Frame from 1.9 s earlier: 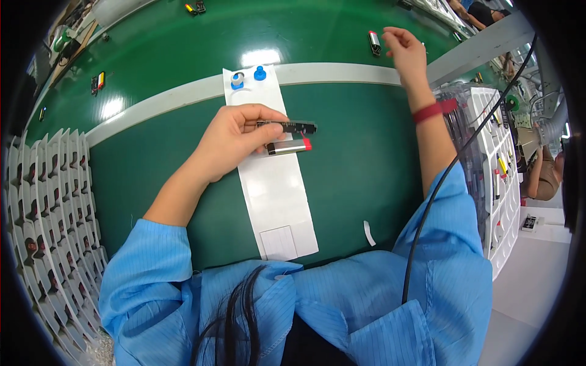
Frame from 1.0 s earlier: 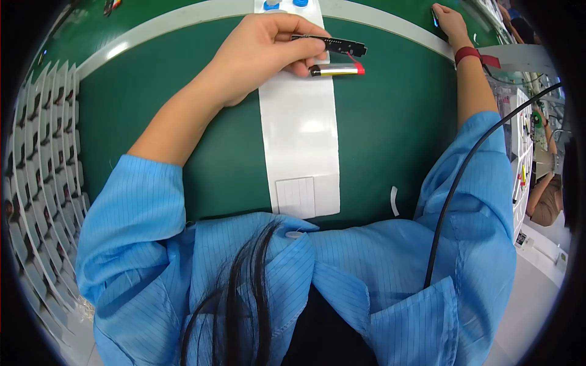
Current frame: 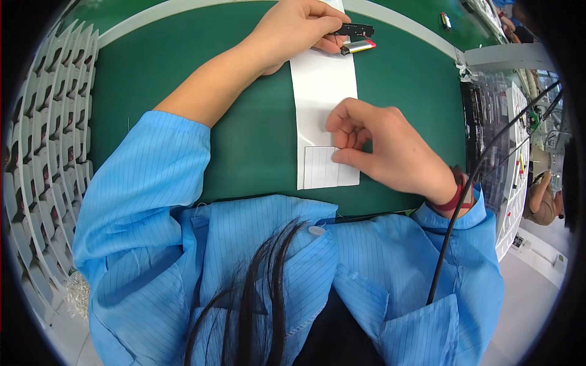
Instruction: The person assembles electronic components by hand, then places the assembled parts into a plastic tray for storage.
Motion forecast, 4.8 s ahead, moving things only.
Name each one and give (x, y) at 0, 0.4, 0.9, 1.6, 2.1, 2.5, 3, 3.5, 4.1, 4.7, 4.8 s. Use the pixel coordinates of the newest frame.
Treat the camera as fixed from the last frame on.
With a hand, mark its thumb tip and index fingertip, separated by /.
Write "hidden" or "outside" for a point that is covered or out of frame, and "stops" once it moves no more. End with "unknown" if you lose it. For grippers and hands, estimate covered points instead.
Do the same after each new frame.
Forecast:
black circuit board with wired battery: (355, 38) (355, 34) (358, 31) (355, 33) (352, 35) (354, 35) (342, 43) (350, 46) (349, 44) (344, 18) (341, 15)
white adhesive strip: (336, 167) (369, 155) (358, 21) (351, 25) (353, 24) (351, 26) (348, 30) (358, 34) (356, 30) (445, 2) (456, 0)
right hand: (347, 157)/(341, 137) (379, 158)/(380, 137) (388, 23)/(389, 15) (374, 24)/(377, 17) (371, 25)/(376, 21) (370, 24)/(378, 17) (363, 22)/(368, 10) (362, 27)/(369, 19) (369, 23)/(375, 13) (424, 7)/outside (394, 11)/(381, 1)

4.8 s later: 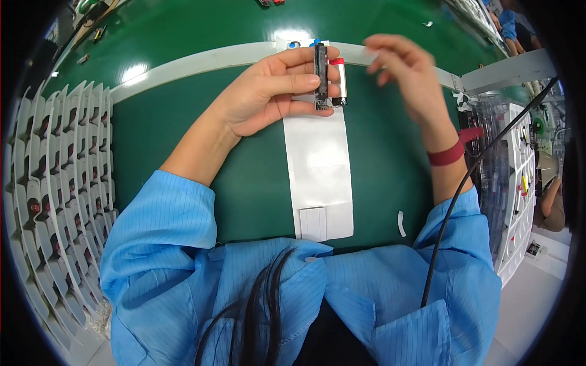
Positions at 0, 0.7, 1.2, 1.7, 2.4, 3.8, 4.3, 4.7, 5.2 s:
black circuit board with wired battery: (329, 77) (330, 76) (333, 79) (334, 77) (335, 78) (339, 79) (391, 35) hidden hidden
black circuit board with wired battery: hidden hidden hidden hidden hidden (370, 2) (370, 2) (370, 2) (346, 94)
left hand: (320, 76)/(338, 57) (325, 79)/(333, 57) (321, 78)/(334, 56) (332, 85)/(328, 54) (333, 87)/(329, 53) (339, 104)/(339, 64) (345, 72)/(333, 33) (321, 58)/(325, 56) (323, 42)/(323, 51)
right hand: (384, 55)/(372, 45) (344, 70)/(341, 60) (355, 73)/(341, 63) (344, 74)/(343, 62) (343, 74)/(343, 62) (339, 78)/(347, 71) (387, 35)/(394, 31) (394, 11)/(407, 13) (360, 76)/(363, 71)

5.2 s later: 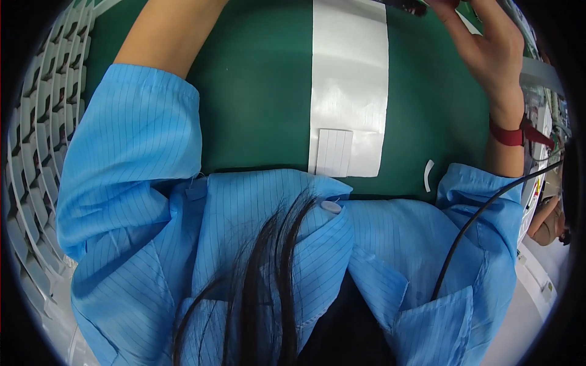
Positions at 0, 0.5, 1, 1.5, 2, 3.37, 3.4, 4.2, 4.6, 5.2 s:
black circuit board with wired battery: (407, 6) (401, 9) (402, 23) (404, 42) outside outside outside outside outside outside
small pad of white adhesive strips: (334, 152) (334, 152) (335, 152) (344, 240) (363, 20) (356, 10) stops
white adhesive strip: hidden hidden hidden hidden hidden outside outside outside outside (384, 1)
left hand: outside (385, 2)/(390, 10) (386, 19)/(398, 23) (395, 42)/(392, 30) outside outside outside outside outside outside
right hand: outside (368, 161)/(370, 145) (355, 149)/(363, 137) (382, 249)/(390, 254) (381, 12)/(383, 1) outside outside outside outside outside

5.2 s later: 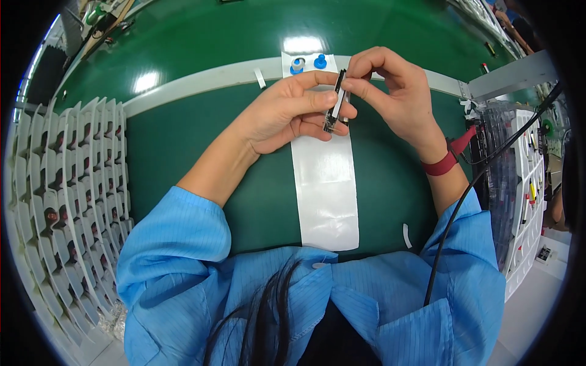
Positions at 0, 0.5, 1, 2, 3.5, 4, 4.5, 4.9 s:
black circuit board with wired battery: (337, 102) (338, 102) (342, 98) (329, 74) (336, 77) (340, 76) (334, 72) (410, 27)
white adhesive strip: (339, 101) (339, 101) (334, 96) (459, 43) stops
left hand: (334, 91)/(344, 86) (336, 92)/(343, 85) (333, 90)/(338, 79) (311, 75)/(327, 56) (331, 93)/(329, 55) (335, 101)/(336, 59) (350, 110)/(332, 60) outside
right hand: (349, 84)/(354, 76) (349, 83)/(354, 74) (356, 81)/(358, 70) (348, 58)/(331, 61) (339, 82)/(340, 70) (339, 88)/(348, 77) (335, 85)/(347, 70) (407, 20)/(412, 23)

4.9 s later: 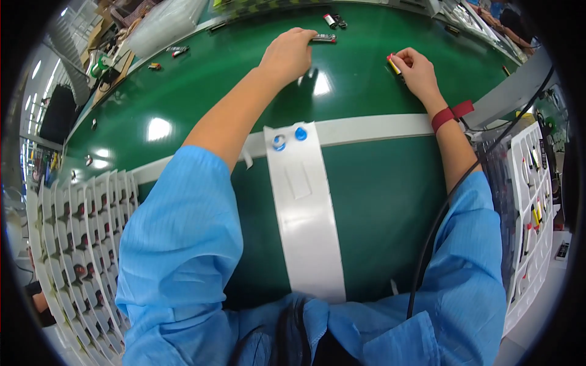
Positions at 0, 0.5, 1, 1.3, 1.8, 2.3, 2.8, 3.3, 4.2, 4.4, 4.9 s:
black circuit board with wired battery: (395, 65) (429, 141) stops
black circuit board with wired battery: (334, 20) (351, 18) (364, 29) (355, 49) (310, 153) (305, 185) (257, 149) (254, 150) (245, 147) (270, 166) (284, 186)
small pad of white adhesive strips: (299, 180) (299, 180) (299, 180) (299, 180) (299, 180) (299, 180) (299, 180) (299, 180) (295, 180) (294, 184) (280, 201)
left hand: (310, 51)/(314, 34) (323, 50)/(316, 32) (301, 114)/(308, 108) (273, 121)/(283, 110) (295, 138)/(305, 123) (298, 152)/(303, 137) (251, 123)/(263, 112) (252, 130)/(265, 117) (245, 126)/(252, 111) (267, 140)/(275, 127) (281, 142)/(291, 130)
right hand: (392, 55)/(399, 56) (349, 17)/(356, 18) (355, 16)/(363, 16) (369, 23)/(374, 23) (314, 121)/(314, 115) (348, 161)/(352, 154) (313, 164)/(307, 152) (313, 164)/(309, 153) (308, 170)/(303, 152) (309, 160)/(304, 137) (331, 214)/(326, 179)

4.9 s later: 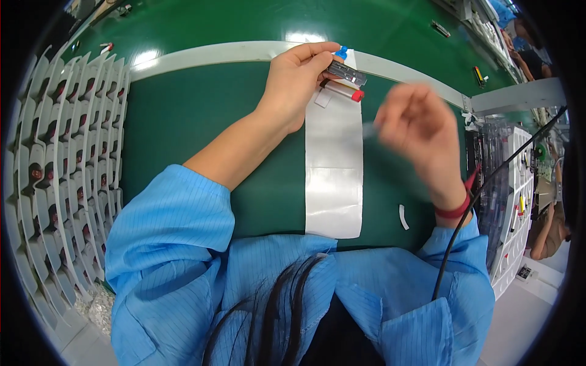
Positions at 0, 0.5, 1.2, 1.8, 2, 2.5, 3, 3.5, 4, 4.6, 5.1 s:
black circuit board with wired battery: (344, 81) (354, 79) (354, 80) (353, 81) (352, 84) (355, 84) (354, 97) (354, 96) (355, 97) (351, 76) (351, 74)
white adhesive strip: (369, 129) (373, 29) (353, 71) (354, 71) (355, 73) (357, 72) (360, 92) (360, 92) (366, 88) (419, 56) (451, 39)
left hand: (330, 53)/(337, 49) (341, 66)/(350, 61) (337, 58)/(347, 65) (340, 62)/(346, 67) (339, 65)/(346, 69) (342, 72)/(348, 71) (354, 81)/(362, 77) (353, 82)/(359, 77) (354, 88)/(359, 76) (345, 69)/(357, 54) (346, 68)/(354, 55)
right hand: (380, 124)/(384, 87) (375, 69)/(396, 26) (376, 67)/(376, 54) (374, 66)/(373, 54) (373, 67)/(372, 55) (374, 67)/(380, 54) (366, 81)/(372, 64) (367, 86)/(373, 75) (373, 76)/(381, 69) (404, 57)/(397, 46) (368, 73)/(351, 69)

